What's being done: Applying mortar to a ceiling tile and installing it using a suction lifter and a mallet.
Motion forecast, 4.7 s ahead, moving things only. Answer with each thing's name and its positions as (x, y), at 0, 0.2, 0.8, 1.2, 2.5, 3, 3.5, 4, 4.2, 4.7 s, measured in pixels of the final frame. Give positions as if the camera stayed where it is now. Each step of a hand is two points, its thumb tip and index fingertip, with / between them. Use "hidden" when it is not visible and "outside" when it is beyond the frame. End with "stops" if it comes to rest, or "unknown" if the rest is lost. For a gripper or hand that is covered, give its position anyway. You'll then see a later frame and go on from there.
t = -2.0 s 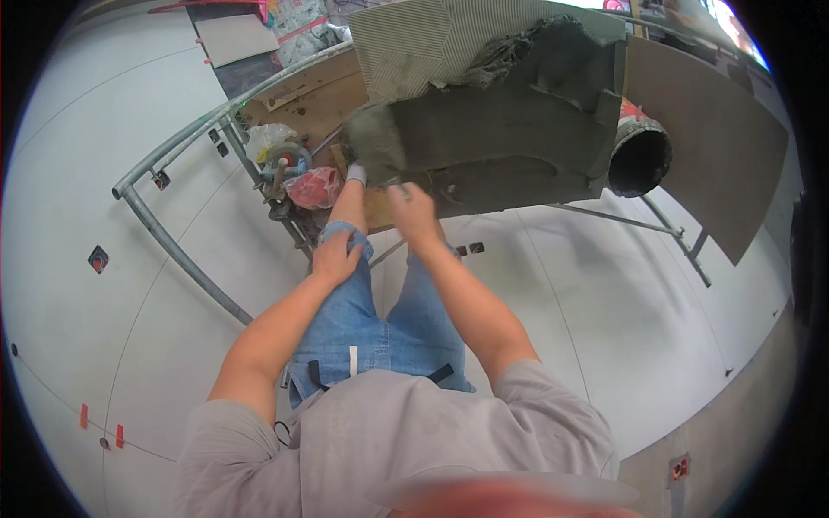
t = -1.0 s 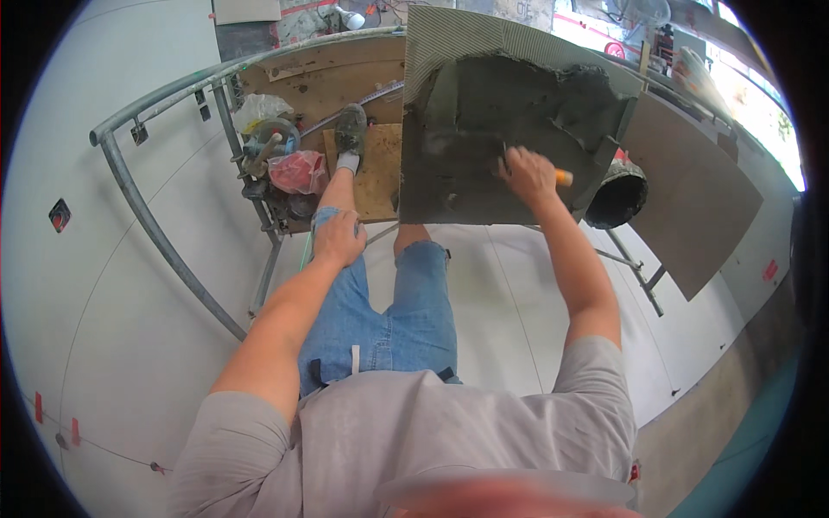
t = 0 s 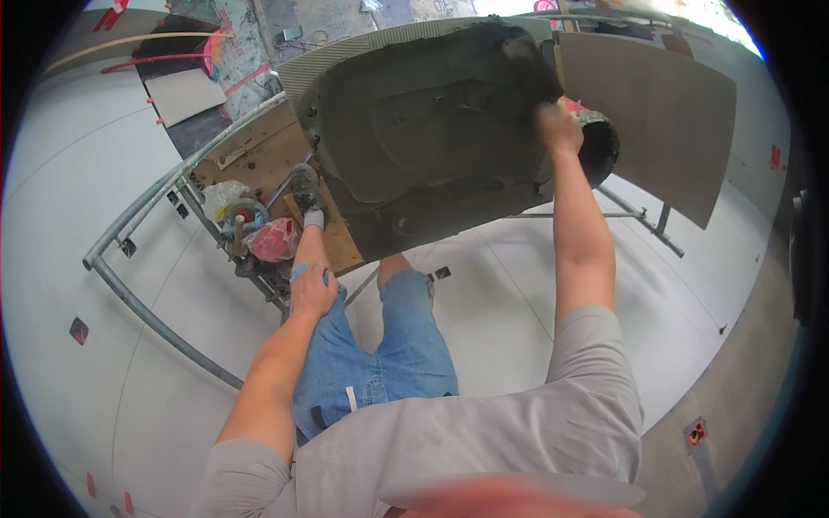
orange-handled trowel: (538, 80) (551, 73) (580, 122) (579, 185) (438, 25) (376, 84) (492, 42) (283, 72) (291, 101) (321, 125)
right hand: (543, 104)/(551, 112) (556, 91)/(561, 97) (583, 130)/(577, 139) (573, 190)/(570, 196) (443, 68)/(457, 49) (414, 125)/(414, 95) (499, 79)/(509, 62) (300, 122)/(314, 87) (310, 160)/(322, 126) (331, 188)/(341, 155)

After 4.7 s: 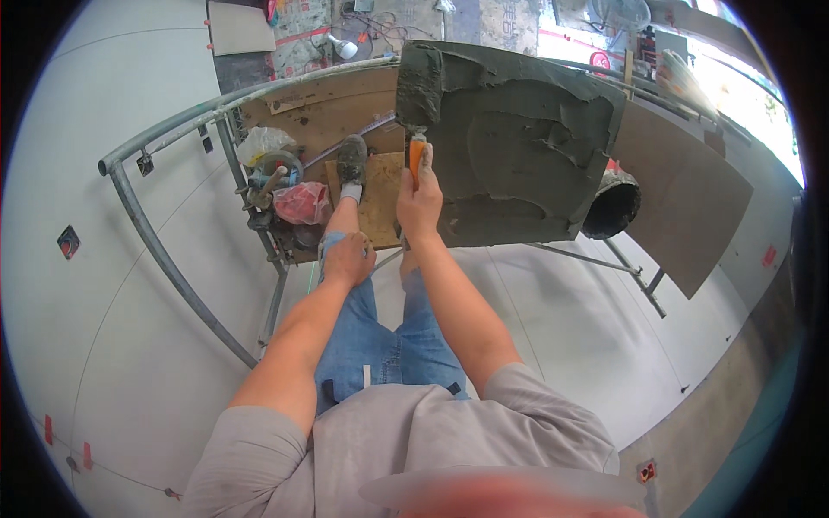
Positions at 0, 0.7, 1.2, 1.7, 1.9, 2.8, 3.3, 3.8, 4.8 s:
orange-handled trowel: (418, 110) (382, 194) (527, 122) (550, 155) (610, 157) (609, 136) (614, 130) (525, 209) (500, 222)
left hand: (370, 250)/(362, 244) (371, 250)/(362, 245) (370, 249)/(363, 241) (372, 245)/(365, 237) (379, 243)/(372, 234) (380, 237)/(371, 231) (377, 238)/(368, 231) (376, 242)/(368, 233) (371, 245)/(363, 239)
right hand: (406, 171)/(428, 145) (411, 238)/(409, 211) (536, 180)/(546, 155) (556, 207)/(569, 190) (592, 196)/(605, 184) (596, 159)/(602, 153) (606, 167)/(616, 157) (507, 253)/(504, 251) (505, 274)/(514, 259)

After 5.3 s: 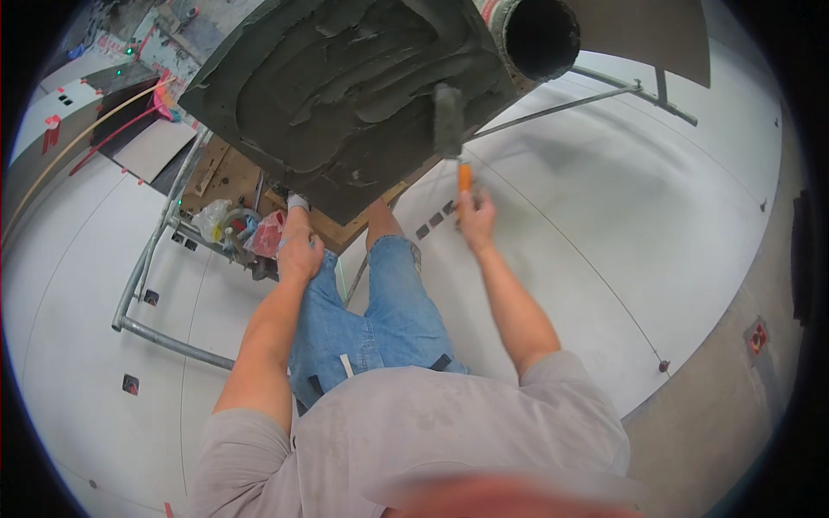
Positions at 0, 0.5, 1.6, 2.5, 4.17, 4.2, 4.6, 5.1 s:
orange-handled trowel: (453, 140) (379, 178) (414, 121) (346, 228) (443, 67) (455, 77) (475, 39) (493, 45)
left hand: (316, 237)/(310, 233) (321, 241)/(314, 237) (322, 243)/(316, 243) (315, 249)/(311, 250) (310, 239)/(304, 240) (310, 238)/(304, 240) stops
right hand: (463, 193)/(466, 182) (426, 226)/(420, 208) (448, 158)/(450, 181) (385, 235)/(399, 223) (428, 101)/(427, 116) (439, 112)/(437, 127) (459, 72)/(451, 87) (474, 69)/(471, 85)

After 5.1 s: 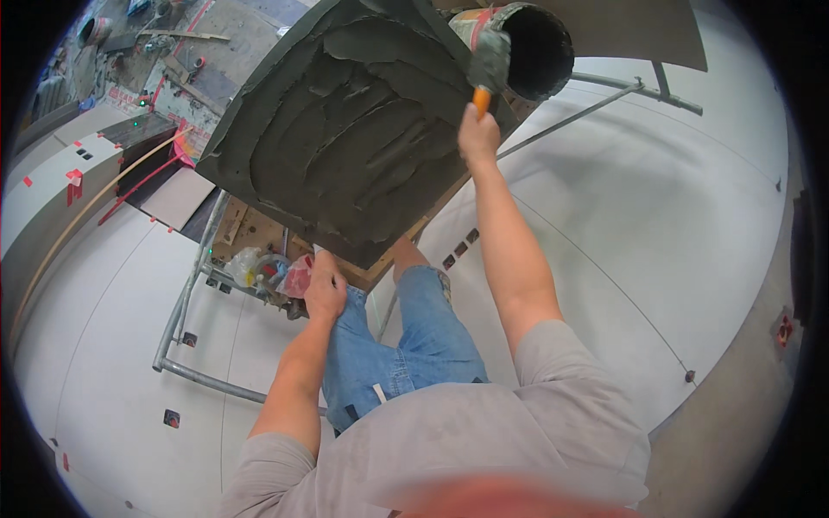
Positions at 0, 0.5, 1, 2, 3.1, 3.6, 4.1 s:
orange-handled trowel: (487, 75) (552, 92) (540, 160) (459, 208) (546, 150) (525, 109) (537, 122)
left hand: (338, 276)/(332, 276) (328, 283)/(322, 287) (332, 282)/(325, 284) (337, 283)/(329, 286) (335, 285)/(328, 287) (345, 287)/(340, 288) (346, 290)/(340, 289)
right hand: (472, 104)/(473, 119) (555, 112)/(547, 131) (543, 191)/(537, 202) (476, 249)/(477, 259) (558, 159)/(546, 171) (549, 128)/(558, 121) (481, 255)/(485, 243)

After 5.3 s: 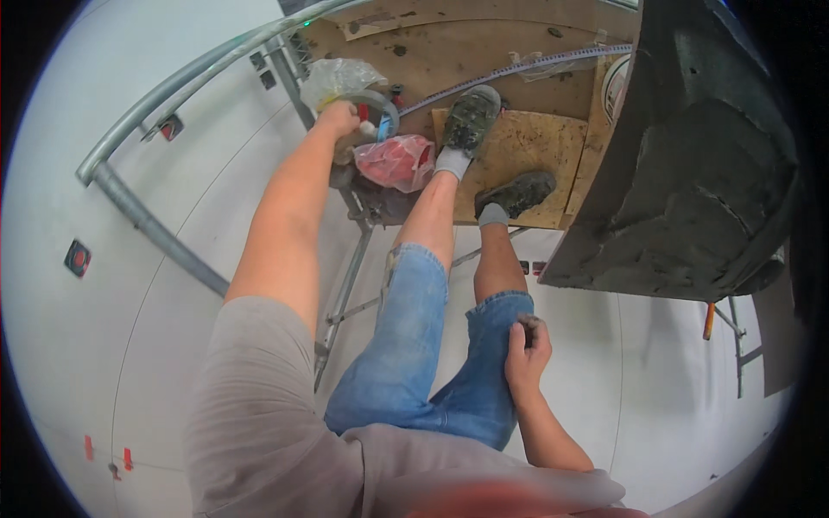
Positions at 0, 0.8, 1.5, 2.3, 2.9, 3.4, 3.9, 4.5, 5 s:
round blue-grey suction lifter: (363, 120) (330, 181) (596, 474) (572, 404) (595, 470) (560, 418) (618, 439) (606, 432) (536, 370)
left hand: (363, 122)/(359, 116) (352, 179)/(335, 147) (564, 505)/(575, 466) (263, 250)/(257, 234) (399, 366)/(394, 306) (297, 309)/(285, 282) (344, 348)/(336, 303) (349, 346)/(335, 308) (371, 355)/(356, 321)
right hand: (521, 327)/(525, 321) (508, 314)/(515, 309) (586, 460)/(567, 451) (615, 413)/(599, 397) (589, 486)/(603, 455) (564, 424)/(576, 404) (625, 454)/(631, 440) (626, 445)/(620, 438) (564, 368)/(541, 353)

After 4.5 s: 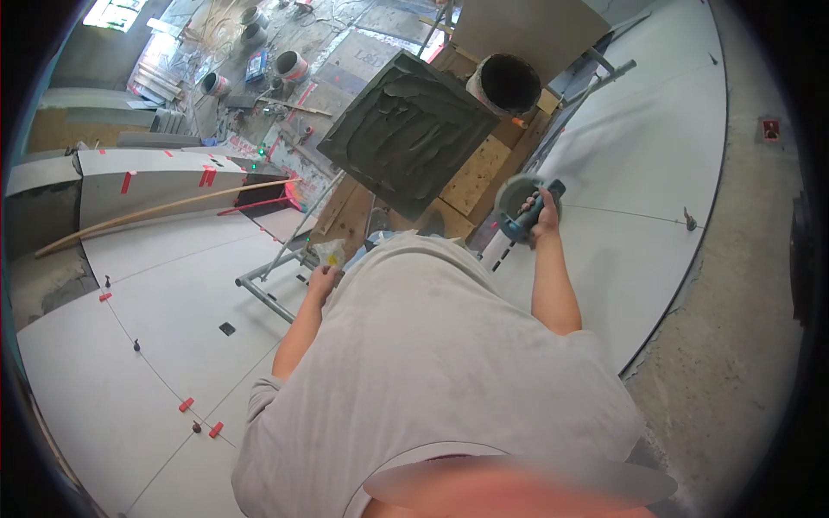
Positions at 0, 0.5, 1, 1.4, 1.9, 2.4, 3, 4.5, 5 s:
large mortar-coated tile: (407, 133) (407, 133) (407, 133) (407, 133) (407, 133) (407, 133) (409, 142) (392, 176) (391, 149)
round blue-grey suction lifter: (527, 208) (504, 269) (512, 285) (488, 284) (465, 290) (455, 263) (452, 235) (503, 263) (521, 227)
left hand: (335, 268)/(332, 269) (344, 268)/(341, 270) (334, 251)/(331, 254) (324, 216)/(321, 217) (325, 199)/(321, 199) (309, 142)/(299, 144) (323, 140)/(320, 145) (294, 212)/(295, 227) (284, 156)/(290, 148)
right hand: (543, 188)/(537, 195) (504, 245)/(496, 261) (489, 262)/(510, 274) (472, 259)/(481, 275) (459, 265)/(463, 275) (454, 259)/(454, 258) (446, 232)/(449, 228) (489, 260)/(490, 257) (526, 200)/(521, 207)

